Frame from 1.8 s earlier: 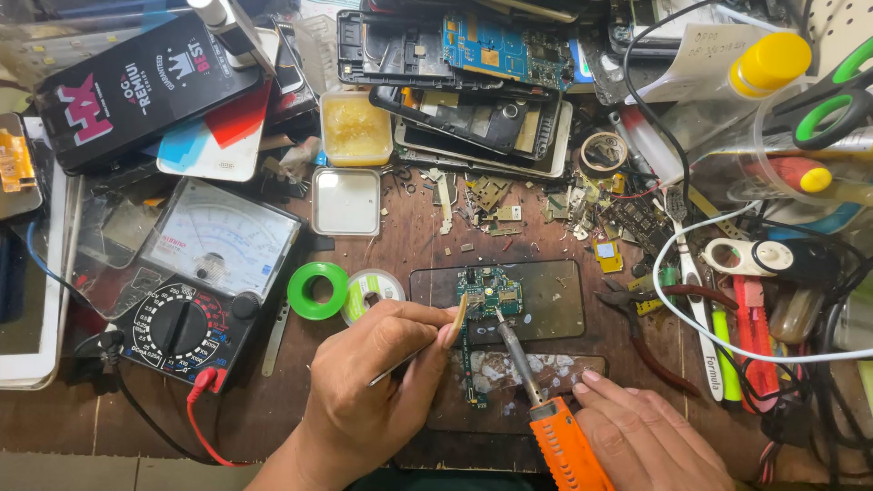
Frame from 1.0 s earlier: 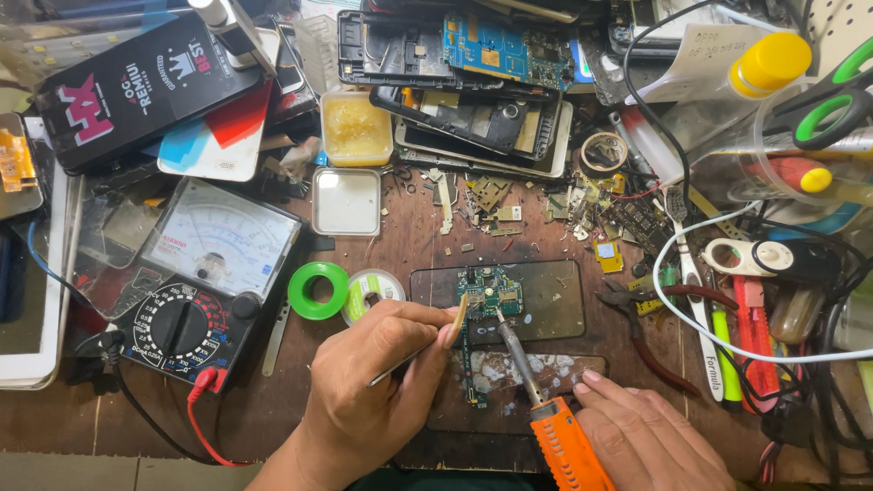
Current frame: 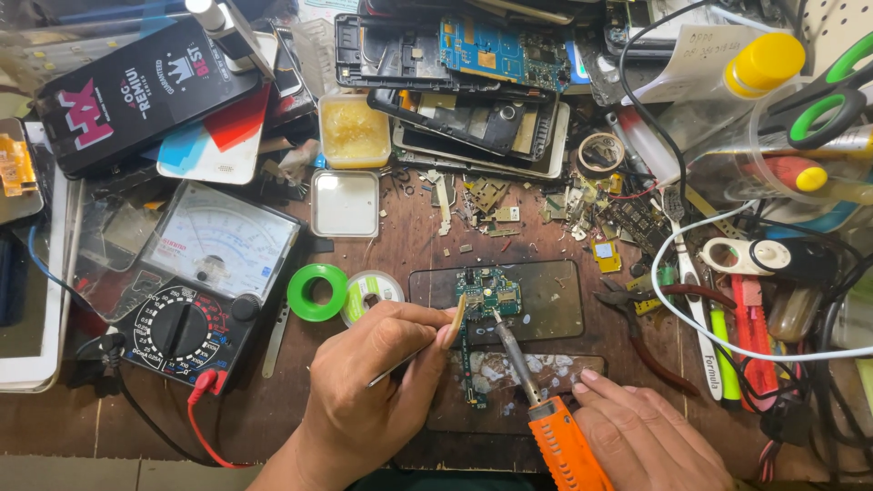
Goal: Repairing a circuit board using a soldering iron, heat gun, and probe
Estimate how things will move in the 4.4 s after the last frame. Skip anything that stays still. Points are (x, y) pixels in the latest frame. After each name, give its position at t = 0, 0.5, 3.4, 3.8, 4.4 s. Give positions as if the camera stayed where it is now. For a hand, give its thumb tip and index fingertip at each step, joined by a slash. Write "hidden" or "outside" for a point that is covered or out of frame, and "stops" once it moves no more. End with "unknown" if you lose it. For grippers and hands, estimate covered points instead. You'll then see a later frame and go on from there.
metal tweezers: (413, 356) (413, 356) (415, 363) (415, 388) (390, 366)
left hand: (447, 336)/(434, 346) (446, 335)/(432, 347) (452, 348)/(433, 355) (452, 369)/(432, 381) (427, 336)/(415, 354)
right hand: (606, 438)/(571, 406) (587, 433)/(569, 408) unknown

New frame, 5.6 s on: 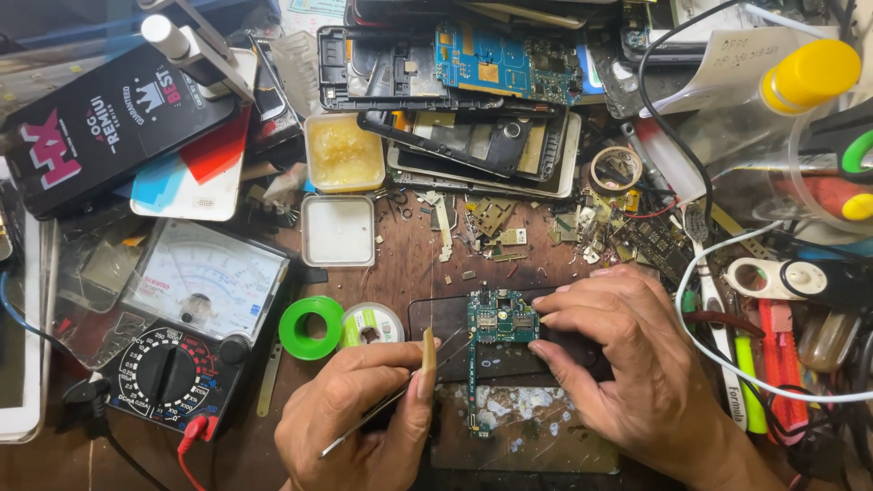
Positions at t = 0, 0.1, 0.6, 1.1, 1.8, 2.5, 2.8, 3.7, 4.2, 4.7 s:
metal tweezers: (393, 397) (393, 397) (394, 397) (395, 400) (393, 400) (395, 401) (395, 399) outside (319, 469) (182, 392)
green L-shaped circuit board: (501, 322) (500, 322) (501, 318) (503, 319) (502, 327) (501, 333) (502, 334) (507, 357) stops
left hand: (426, 367)/(410, 382) (427, 369)/(410, 381) (427, 370)/(412, 383) (427, 371)/(416, 386) (426, 375)/(410, 390) (428, 378)/(411, 386) (426, 382)/(409, 386) (396, 486)/outside (349, 444)/(310, 461) (256, 348)/(174, 377)
right hand: (534, 341)/(556, 317) (534, 343)/(556, 318) (541, 344)/(574, 313) (535, 341)/(551, 320) (534, 344)/(550, 326) (535, 345)/(544, 326) (535, 348)/(544, 329) (599, 391)/(620, 379) unknown

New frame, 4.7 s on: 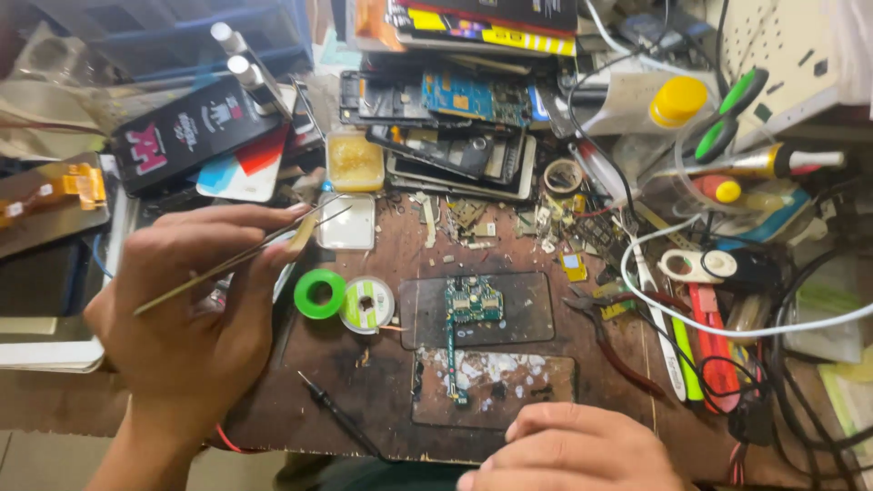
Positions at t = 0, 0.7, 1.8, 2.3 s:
metal tweezers: (250, 254) (292, 163) stops
left hand: (294, 238)/(247, 241) (317, 158)/(305, 162) (318, 153)/(306, 166) (312, 148)/(302, 167)

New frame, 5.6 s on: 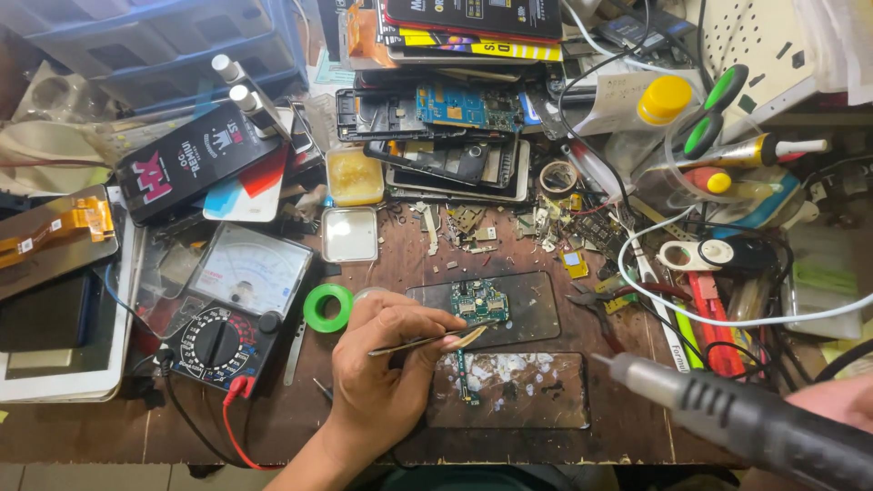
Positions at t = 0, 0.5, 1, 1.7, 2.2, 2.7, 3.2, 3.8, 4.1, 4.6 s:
metal tweezers: (426, 341) (422, 318) (425, 311) (429, 314) (429, 315) (430, 314) (422, 313) (410, 305) stops
black heat gun: hidden (674, 336) (661, 327) (665, 323) (657, 322) (658, 314) (661, 318) (650, 323) stops
left hand: (449, 327)/(437, 335) (450, 308)/(443, 312) (453, 304)/(449, 302) (455, 310)/(450, 309) (456, 312)/(447, 313) (455, 311)/(449, 309) (450, 312)/(446, 307) (437, 301)/(430, 302) stops

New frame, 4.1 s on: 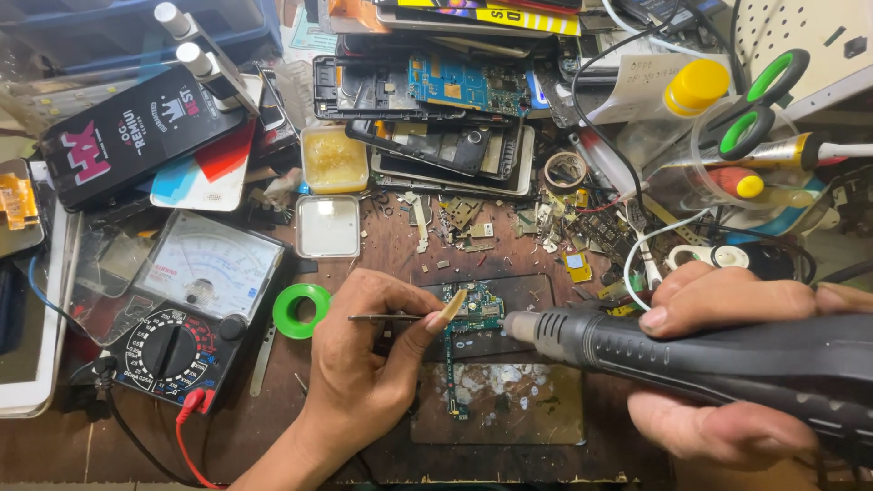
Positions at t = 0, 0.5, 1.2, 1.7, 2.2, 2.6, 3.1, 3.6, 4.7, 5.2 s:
black heat gun: (693, 356) (690, 353) (681, 339) (677, 344) (684, 340) (725, 344) (718, 332) (691, 333) (678, 330) (676, 327)
left hand: (438, 312)/(429, 313) (442, 311)/(432, 314) (438, 309)/(431, 313) (437, 308)/(428, 309) (437, 308)/(428, 311) (432, 307)/(427, 309) (436, 306)/(428, 307) (439, 307)/(429, 310) (452, 309)/(442, 304) (454, 310)/(447, 308)
right hand: (782, 440)/(746, 301) (783, 435)/(695, 312) (769, 403)/(752, 286) (772, 421)/(745, 284) (776, 415)/(772, 286) (807, 389)/(741, 327) (762, 334)/(700, 301) (760, 354)/(703, 301) (794, 357)/(752, 292) (800, 365)/(726, 307)

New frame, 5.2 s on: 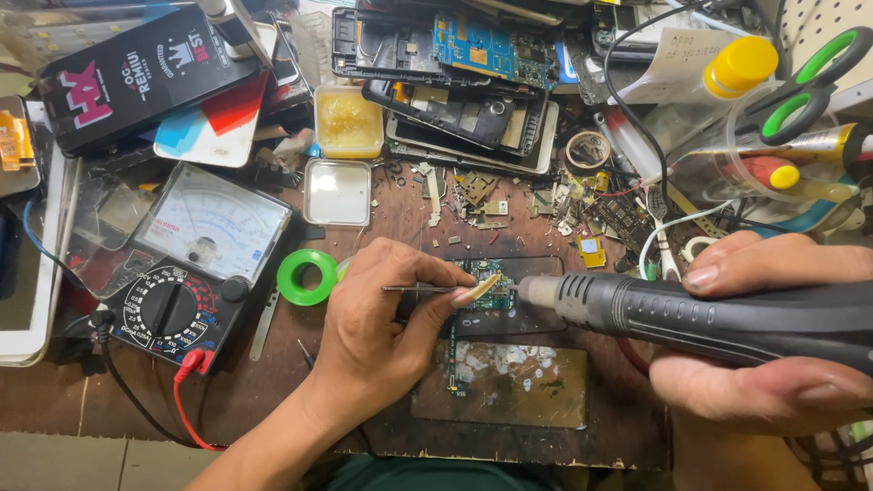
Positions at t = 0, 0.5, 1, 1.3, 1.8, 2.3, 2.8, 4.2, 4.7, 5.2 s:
metal tweezers: (435, 288) (422, 286) (413, 283) (413, 291) (405, 288) (405, 290) (415, 290) (410, 284) (415, 285) (337, 295)
black heat gun: (707, 318) (697, 321) (686, 327) (699, 323) (730, 279) (753, 290) (682, 300) (682, 318) (693, 307) (693, 309)
left hand: (467, 289)/(460, 286) (456, 286)/(449, 280) (442, 279)/(431, 279) (442, 283)/(430, 282) (437, 282)/(425, 277) (435, 283)/(423, 278) (446, 283)/(440, 282) (442, 281)/(433, 278) (443, 282)/(438, 279) (401, 282)/(379, 282)
right hand: (850, 364)/(759, 301) (813, 375)/(766, 307) (794, 370)/(772, 341) (819, 359)/(760, 311) outside/(750, 247) outside/(781, 234) (828, 354)/(728, 285) (818, 378)/(721, 302) (833, 342)/(735, 299) (825, 354)/(731, 293)

